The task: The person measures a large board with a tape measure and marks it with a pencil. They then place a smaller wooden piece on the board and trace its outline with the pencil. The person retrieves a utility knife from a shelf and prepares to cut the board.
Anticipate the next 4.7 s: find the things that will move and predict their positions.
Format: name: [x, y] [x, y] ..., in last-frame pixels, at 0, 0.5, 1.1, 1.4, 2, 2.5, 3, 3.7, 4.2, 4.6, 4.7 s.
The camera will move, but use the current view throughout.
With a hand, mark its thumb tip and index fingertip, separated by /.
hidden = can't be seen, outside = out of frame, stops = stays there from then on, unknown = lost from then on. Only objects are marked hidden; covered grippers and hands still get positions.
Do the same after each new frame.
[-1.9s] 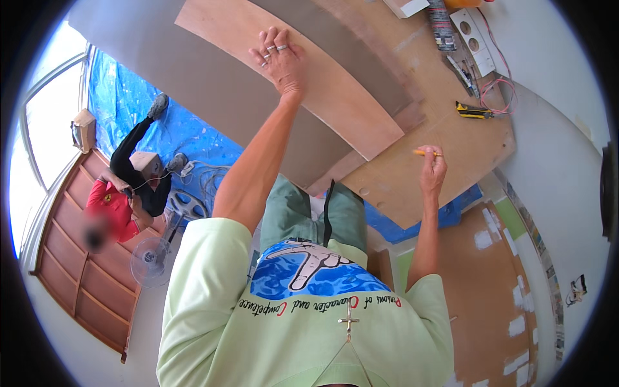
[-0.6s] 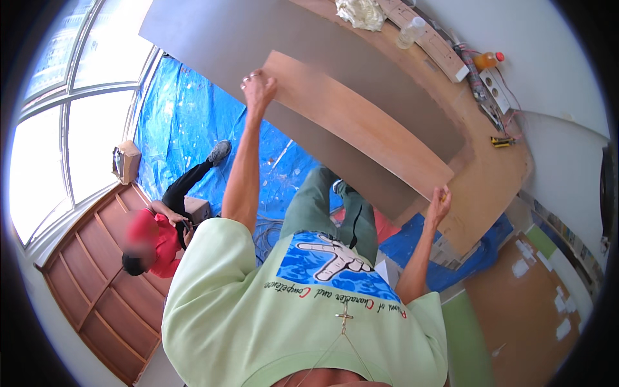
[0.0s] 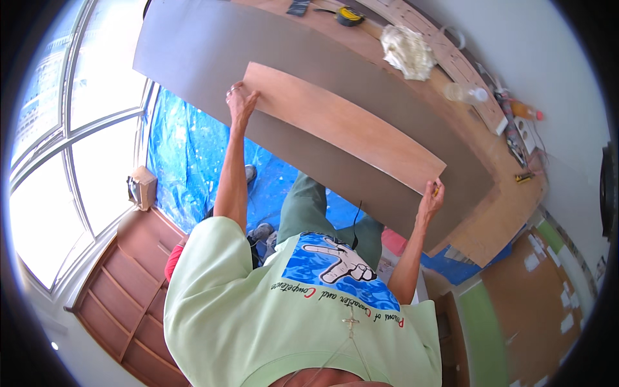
narrow plywood plank: [346, 121] [328, 90] [326, 86] [325, 88] [328, 96] [326, 103] [328, 91] stops
left hand: [256, 92]/[238, 83] [253, 62]/[238, 53] [248, 62]/[241, 52] [246, 61]/[239, 52] [243, 60]/[235, 51] unknown
right hand: [431, 182]/[436, 179] [421, 163]/[424, 161] [421, 161]/[425, 159] [419, 161]/[425, 159] stops

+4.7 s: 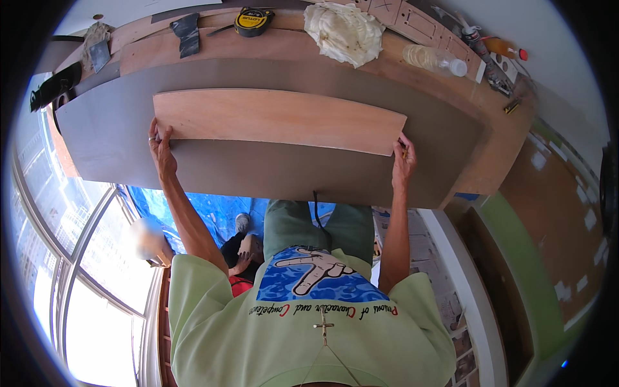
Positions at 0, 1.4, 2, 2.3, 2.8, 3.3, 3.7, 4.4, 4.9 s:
narrow plywood plank: [277, 116] [266, 113] [286, 118] [283, 111] [263, 109] [274, 114] [288, 111] [307, 136] [328, 171]
large gray laminate sheet: [271, 145] [271, 145] [271, 145] [271, 145] [271, 145] [271, 145] [271, 145] [291, 113] [317, 109]
yellow pencil: [404, 150] [191, 78] [395, 106] [373, 98] [372, 98] [372, 97] hidden hidden hidden
left hand: [170, 126]/[157, 118] [246, 100]/[231, 92] [242, 96]/[230, 90] [243, 95]/[230, 90] [250, 98]/[235, 89] [245, 97]/[231, 90] [247, 97]/[233, 85] [298, 157]/[326, 111] [316, 193]/[344, 151]
right hand: [397, 143]/[400, 134] [187, 81]/[189, 78] [393, 107]/[390, 103] [369, 97]/[370, 95] [163, 87]/[166, 82] [368, 97]/[367, 95] [460, 149]/[455, 147] [444, 179]/[445, 182] [461, 187]/[457, 192]

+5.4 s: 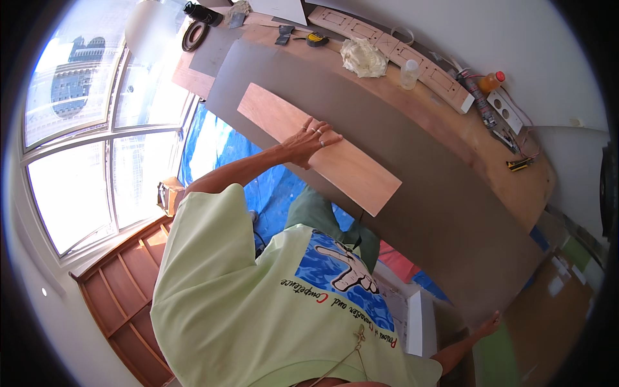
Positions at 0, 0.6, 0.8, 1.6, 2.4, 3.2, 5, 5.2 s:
narrow plywood plank: [315, 145] [320, 148] [318, 139] [319, 119] [319, 114] stops
large gray laminate sheet: [392, 169] [379, 166] [328, 144] stops
yellow pencil: hidden hidden hidden hidden [407, 170] [406, 170] hidden [404, 149]
left hand: [308, 167]/[342, 138] [313, 168]/[344, 139] [315, 159]/[347, 133] [265, 81]/[250, 75] [260, 80]/[249, 78] [259, 80]/[249, 78] [264, 81]/[252, 73] [286, 88]/[279, 81]
right hand: [497, 308]/[499, 311] [498, 288]/[505, 280] [437, 215]/[441, 210] [398, 168]/[402, 171] [403, 156]/[406, 158] [403, 158]/[405, 159] [411, 160]/[410, 161] [414, 139]/[408, 144]

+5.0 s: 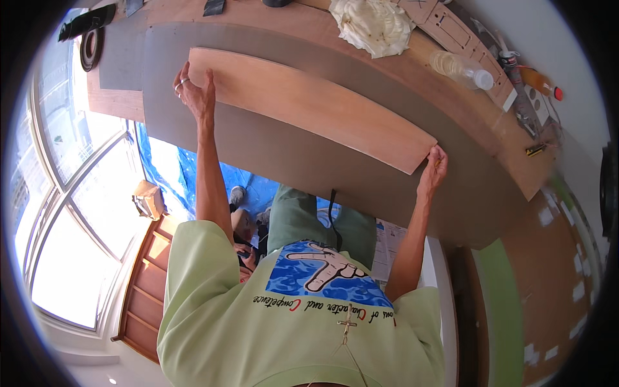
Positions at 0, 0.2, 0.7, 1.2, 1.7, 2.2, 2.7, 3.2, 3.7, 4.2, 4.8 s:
narrow plywood plank: [313, 103] [310, 100] [306, 94] [307, 98] [307, 92] [301, 93] [311, 89] [310, 83] [223, 74] [210, 74] [210, 75]
yellow pencil: hidden [439, 151] [283, 50] [417, 115] [410, 108] [402, 101] hidden hidden hidden hidden hidden
left hand: [212, 69]/[189, 63] [253, 74]/[237, 66] [264, 67]/[251, 59] [264, 68]/[253, 59] [265, 67]/[252, 58] [268, 69]/[255, 59] [265, 70]/[251, 57] [209, 66]/[196, 57] [152, 64]/[141, 62] [149, 64]/[139, 63] [145, 63]/[137, 62]
right hand: [439, 151]/[435, 148] [454, 144]/[441, 140] [283, 51]/[283, 47] [415, 114]/[415, 112] [320, 68]/[325, 68] [402, 97]/[403, 97] [434, 148]/[435, 146] [430, 141]/[435, 142] [361, 111]/[367, 114] [341, 107]/[348, 111] [344, 105]/[349, 108]

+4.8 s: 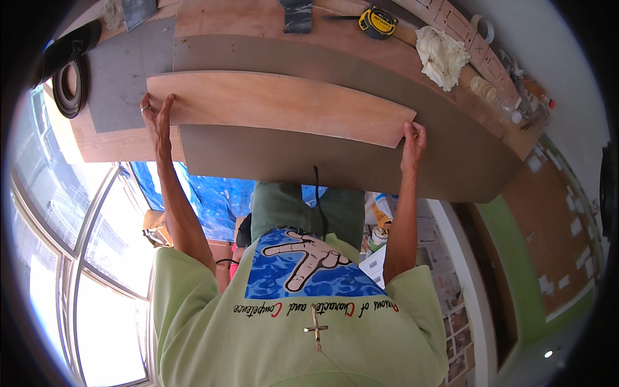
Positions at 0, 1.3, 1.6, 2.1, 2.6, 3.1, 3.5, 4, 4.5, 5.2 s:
narrow plywood plank: [279, 103] [273, 97] [274, 93] [275, 95] [279, 98] [281, 100] [264, 95] [267, 90] stops
yellow pencil: hidden hidden hidden hidden hidden hidden [388, 97] [188, 58] [263, 57] [228, 43]
left hand: [171, 94]/[149, 93] [174, 95]/[152, 94] [174, 92]/[151, 91] [175, 91]/[152, 90] [172, 90]/[150, 90] [170, 90]/[148, 88] [248, 97]/[205, 79] [262, 96]/[212, 76] stops
right hand: [408, 123]/[408, 123] [411, 122]/[411, 122] [411, 122]/[412, 123] [411, 123]/[412, 123] [409, 123]/[409, 123] [408, 123]/[409, 123] [391, 83]/[373, 87] [182, 64]/[182, 61] [260, 63]/[257, 60] [228, 59]/[232, 57]

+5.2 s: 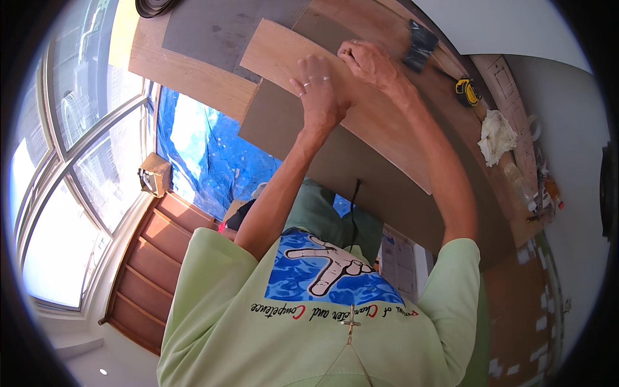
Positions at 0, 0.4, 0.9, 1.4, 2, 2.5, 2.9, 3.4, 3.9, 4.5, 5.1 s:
narrow plywood plank: [360, 100] [359, 97] [355, 102] [347, 99] [387, 187] [437, 244] [429, 272] [474, 314] [515, 281] [528, 230] [524, 200]
yellow pencil: [353, 41] [341, 24] [444, 188] [450, 197] hidden hidden hidden hidden hidden hidden hidden
left hand: [345, 100]/[320, 59] [347, 100]/[322, 59] [302, 63]/[276, 39] [239, 56]/[218, 52] [309, 186]/[290, 158] [384, 224]/[373, 200] [373, 245]/[369, 223] [389, 249]/[383, 230] [421, 267]/[416, 251] [404, 273]/[395, 262] [408, 276]/[399, 266]
right hand: [344, 54]/[346, 55] [341, 23]/[337, 25] [443, 178]/[449, 178] [452, 186]/[449, 184] [466, 263]/[463, 259] [472, 298]/[474, 289] [460, 329]/[462, 322] [477, 331]/[476, 326] [515, 301]/[515, 295] [539, 261]/[537, 255] [540, 234]/[539, 229]

